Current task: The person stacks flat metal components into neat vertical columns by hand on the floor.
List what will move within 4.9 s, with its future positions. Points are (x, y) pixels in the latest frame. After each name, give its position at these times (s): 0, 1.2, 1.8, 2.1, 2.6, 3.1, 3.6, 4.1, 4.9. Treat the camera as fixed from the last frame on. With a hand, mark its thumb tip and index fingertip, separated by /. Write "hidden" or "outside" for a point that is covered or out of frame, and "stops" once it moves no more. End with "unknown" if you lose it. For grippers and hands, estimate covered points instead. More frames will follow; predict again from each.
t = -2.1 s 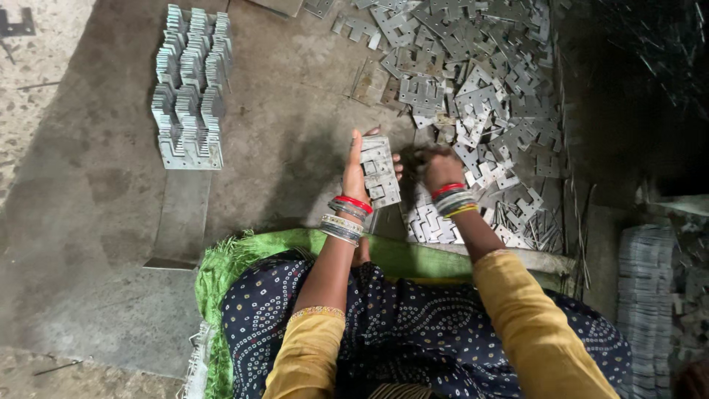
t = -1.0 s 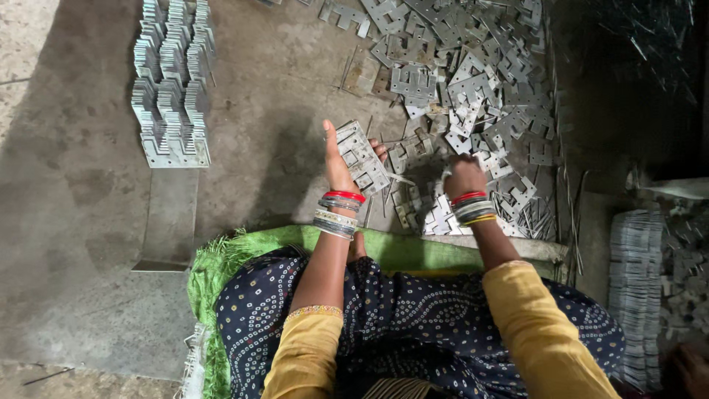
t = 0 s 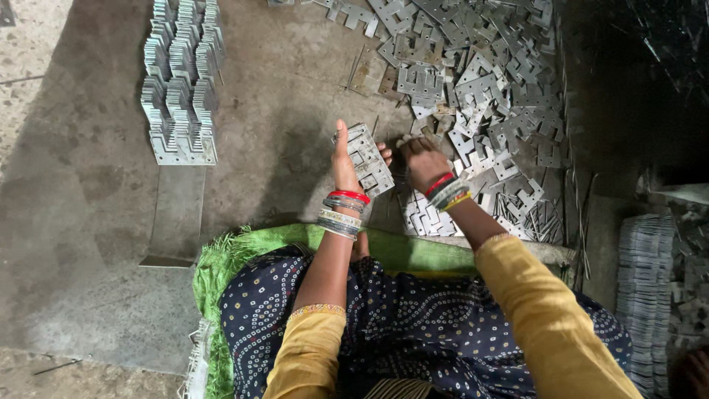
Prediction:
left hand: (336, 124)/(367, 136) (348, 119)/(366, 132) (351, 119)/(362, 130) (323, 124)/(366, 134) (325, 122)/(355, 125) (343, 124)/(354, 131) (337, 123)/(359, 129) (361, 136)/(377, 131) (326, 125)/(361, 127)
right hand: (411, 164)/(404, 146) (427, 121)/(418, 111) (431, 138)/(432, 135) (431, 135)/(427, 118) (393, 139)/(396, 139) (420, 110)/(419, 80) (427, 139)/(419, 117) (408, 95)/(410, 77) (390, 120)/(377, 112)

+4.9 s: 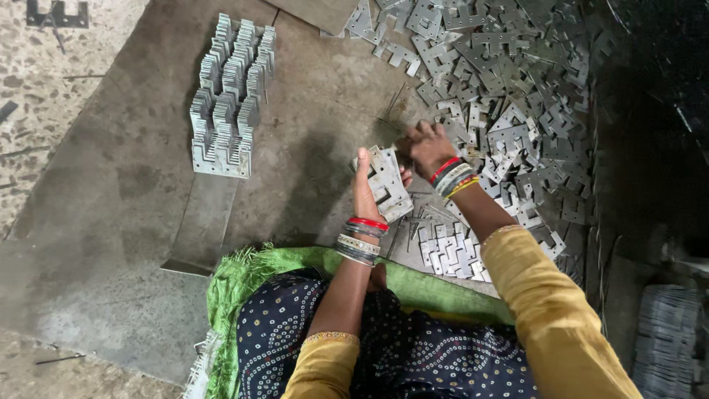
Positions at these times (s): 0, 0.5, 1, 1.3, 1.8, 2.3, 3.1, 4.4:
notched metal plate: hidden hidden (442, 157) (397, 178) hidden hidden hidden hidden
notched metal plate: hidden hidden hidden hidden (441, 155) (378, 178) hidden hidden
left hand: (359, 153)/(390, 158) (369, 148)/(406, 161) (375, 149)/(391, 156) (371, 152)/(395, 159) (379, 152)/(398, 160) (363, 153)/(400, 158) (366, 156)/(398, 154) (380, 163)/(380, 154)
right hand: (416, 154)/(404, 145) (433, 170)/(442, 149) (453, 155)/(455, 142) (458, 178)/(451, 154) (470, 157)/(464, 140) (453, 144)/(442, 132) (443, 126)/(462, 114) (415, 157)/(423, 140)

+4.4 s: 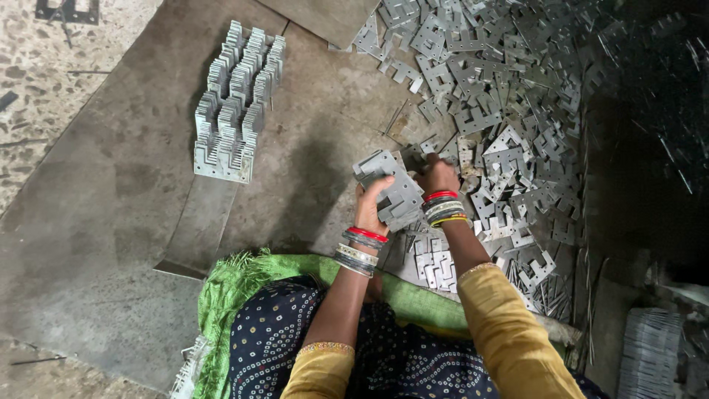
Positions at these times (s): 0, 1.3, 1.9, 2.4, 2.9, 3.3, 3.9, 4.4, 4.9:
stack of notched metal plates: (391, 190) (387, 188) (379, 191) (369, 185) (389, 162) (343, 170) (335, 205) (328, 205) (335, 203)
left hand: (386, 178)/(386, 169) (390, 177)/(386, 168) (374, 167)/(372, 163) (376, 162)/(375, 154) (405, 158)/(399, 141) (357, 164)/(358, 150) (335, 191)/(314, 193) (294, 170)/(313, 156) (326, 183)/(318, 157)
right hand: (417, 174)/(426, 158) (393, 129)/(422, 116) (393, 205)/(390, 192) (450, 154)/(439, 140) (428, 168)/(428, 141) (384, 178)/(409, 148) (348, 217)/(358, 178) (336, 220)/(354, 173) (345, 220)/(365, 179)

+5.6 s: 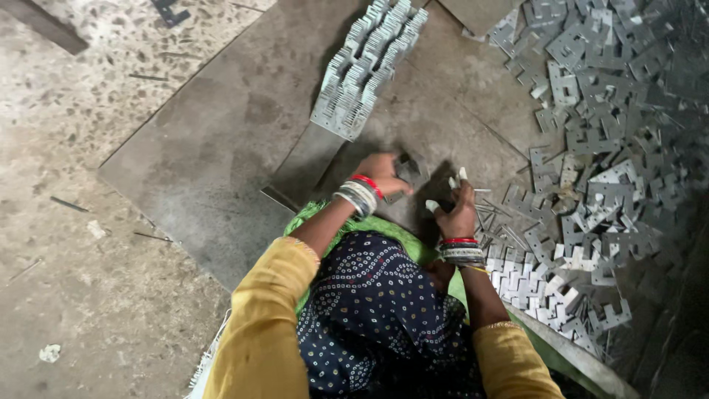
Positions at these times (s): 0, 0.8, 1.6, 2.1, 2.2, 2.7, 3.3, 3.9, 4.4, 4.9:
stack of notched metal plates: (405, 173) (354, 107) (336, 110) stops
stack of notched metal plates: hidden hidden hidden (504, 181) (506, 178) (484, 177) (508, 182) (489, 161) (479, 164) (486, 161)
left hand: (407, 191)/(399, 173) (340, 122)/(356, 67) (504, 168)/(495, 162) (506, 143)/(516, 168) (504, 144)/(517, 164) (488, 137)/(500, 150) (513, 141)/(531, 152) (494, 135)/(491, 121) (495, 145)/(489, 130) (500, 168)/(498, 141)
right hand: (429, 204)/(461, 178) (479, 212)/(501, 191) (520, 205)/(520, 192) (555, 185)/(574, 165) (544, 177)/(564, 163) (550, 202)/(554, 176) (602, 197)/(618, 186) (505, 192)/(513, 156) (535, 202)/(526, 180) (597, 193)/(596, 179)

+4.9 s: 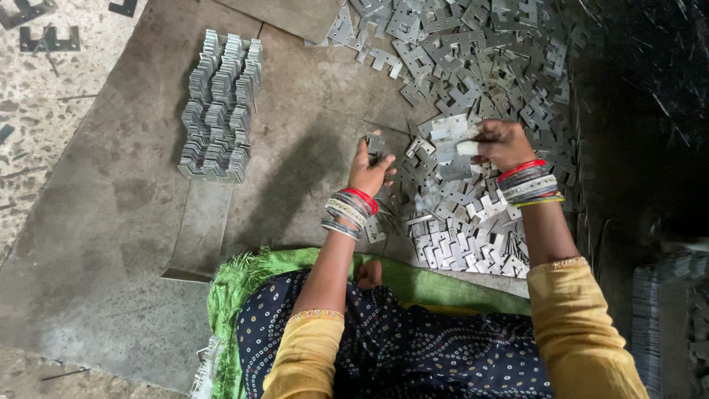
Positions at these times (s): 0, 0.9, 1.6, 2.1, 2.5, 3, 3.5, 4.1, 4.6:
stack of notched metal plates: (377, 155) (380, 159) (382, 162) (379, 162) (379, 167) (387, 172) (384, 171) (387, 173) (389, 175)
notched metal plate: (452, 146) (381, 159) hidden hidden hidden hidden hidden hidden hidden
notched metal plate: hidden hidden hidden hidden (439, 141) (388, 172) hidden hidden hidden
notched metal plate: hidden hidden hidden hidden hidden hidden (437, 158) (388, 173) hidden
left hand: (390, 156)/(379, 134) (365, 135)/(375, 125) (373, 131)/(375, 120) (366, 129)/(368, 124) (382, 148)/(371, 131) (368, 134)/(383, 134) (370, 135)/(384, 147) (366, 136)/(391, 140) (360, 135)/(397, 140)
right hand: (474, 146)/(468, 135) (432, 205)/(432, 183) (414, 189)/(408, 170) (436, 175)/(422, 152) (456, 144)/(448, 133) (449, 161)/(470, 153) (451, 158)/(454, 144) (445, 152)/(444, 137) (430, 153)/(424, 144)

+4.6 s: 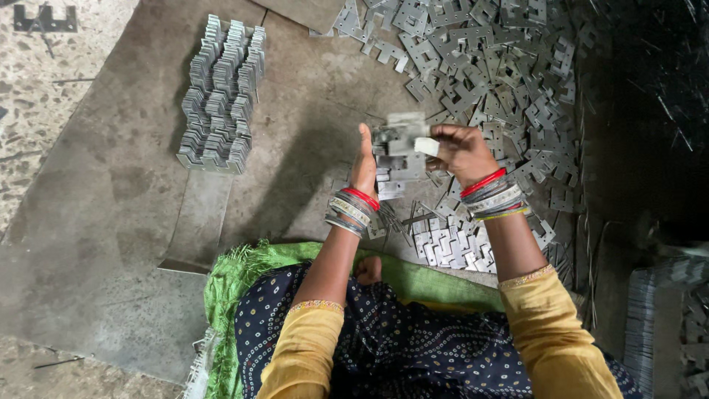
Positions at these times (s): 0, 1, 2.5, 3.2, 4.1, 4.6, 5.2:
stack of notched metal plates: (389, 168) (381, 164) (392, 164) (386, 165) (384, 159) (388, 162) (404, 151)
left hand: (360, 127)/(398, 133) (352, 126)/(392, 142) (396, 144)/(394, 140) (382, 132)/(389, 142) (358, 125)/(397, 144) (385, 140)/(396, 142) (399, 167)/(387, 147)
right hand: (431, 148)/(426, 139) (460, 151)/(475, 151) (451, 177)/(432, 168) (456, 136)/(441, 114) (460, 155)/(436, 144) (463, 138)/(460, 127) (406, 176)/(432, 126)

